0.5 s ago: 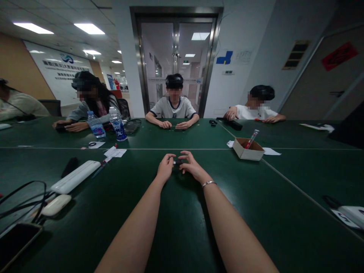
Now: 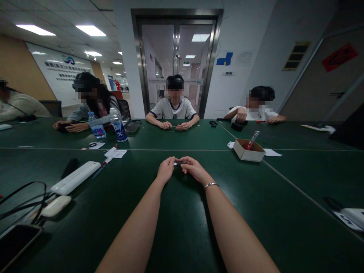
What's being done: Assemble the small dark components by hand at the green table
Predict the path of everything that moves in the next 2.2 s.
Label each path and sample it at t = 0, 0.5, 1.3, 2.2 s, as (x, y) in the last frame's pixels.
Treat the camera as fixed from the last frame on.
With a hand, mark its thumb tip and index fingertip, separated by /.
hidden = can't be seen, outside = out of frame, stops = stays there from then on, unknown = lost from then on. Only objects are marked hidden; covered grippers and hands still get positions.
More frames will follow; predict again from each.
left hand: (174, 156)/(177, 161) (176, 158)/(176, 158) (174, 159)/(174, 153) (174, 160)/(175, 154)

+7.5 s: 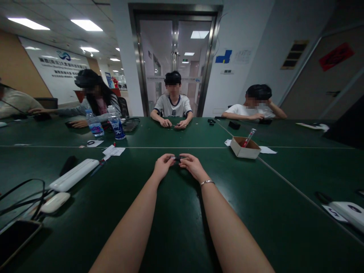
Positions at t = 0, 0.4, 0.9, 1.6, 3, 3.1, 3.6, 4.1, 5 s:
left hand: (175, 158)/(175, 156) (173, 157)/(174, 159) (173, 155)/(173, 163) (172, 154)/(171, 167) (175, 157)/(172, 164) (173, 155)/(170, 166) (173, 156)/(171, 166) (173, 156)/(172, 166) (175, 156)/(173, 158)

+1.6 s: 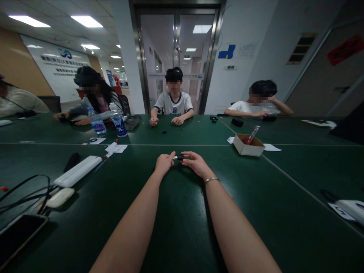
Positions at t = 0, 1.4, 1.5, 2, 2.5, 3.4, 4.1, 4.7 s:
left hand: (175, 152)/(173, 164) (178, 155)/(174, 161) (176, 152)/(172, 164) (175, 153)/(173, 164) (175, 153)/(174, 164) (177, 153)/(175, 155) (177, 154)/(174, 158) (176, 153)/(173, 161)
right hand: (182, 162)/(182, 153) (183, 157)/(182, 154) (181, 161)/(181, 155) (180, 155)/(180, 158) (180, 159)/(180, 155) stops

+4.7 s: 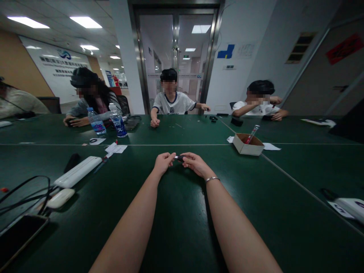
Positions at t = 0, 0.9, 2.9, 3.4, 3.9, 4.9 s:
small black component with silver section: (179, 158) (173, 164) hidden hidden (190, 160) (179, 157)
left hand: (176, 153)/(173, 161) (177, 165)/(176, 165) unknown
right hand: (182, 159)/(181, 156) (176, 177)/(175, 169) unknown

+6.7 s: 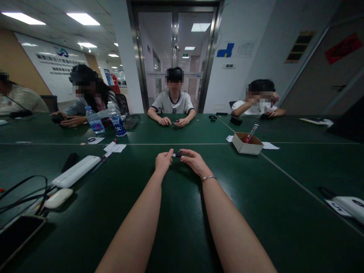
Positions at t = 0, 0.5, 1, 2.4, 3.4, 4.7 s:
left hand: (172, 149)/(171, 161) (177, 152)/(175, 155) (178, 154)/(177, 152) (173, 150)/(173, 161) (173, 150)/(173, 154) (175, 152)/(176, 150)
right hand: (181, 159)/(181, 150) (182, 151)/(182, 153) (184, 150)/(183, 155) (180, 154)/(181, 150) stops

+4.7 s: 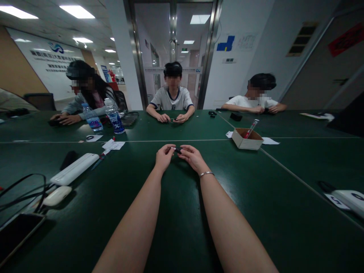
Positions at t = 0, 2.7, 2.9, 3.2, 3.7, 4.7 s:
left hand: (175, 148)/(176, 146) (184, 152)/(182, 150) (181, 151)/(179, 148) (177, 148)/(175, 146) (175, 148)/(174, 145) (174, 148)/(174, 147)

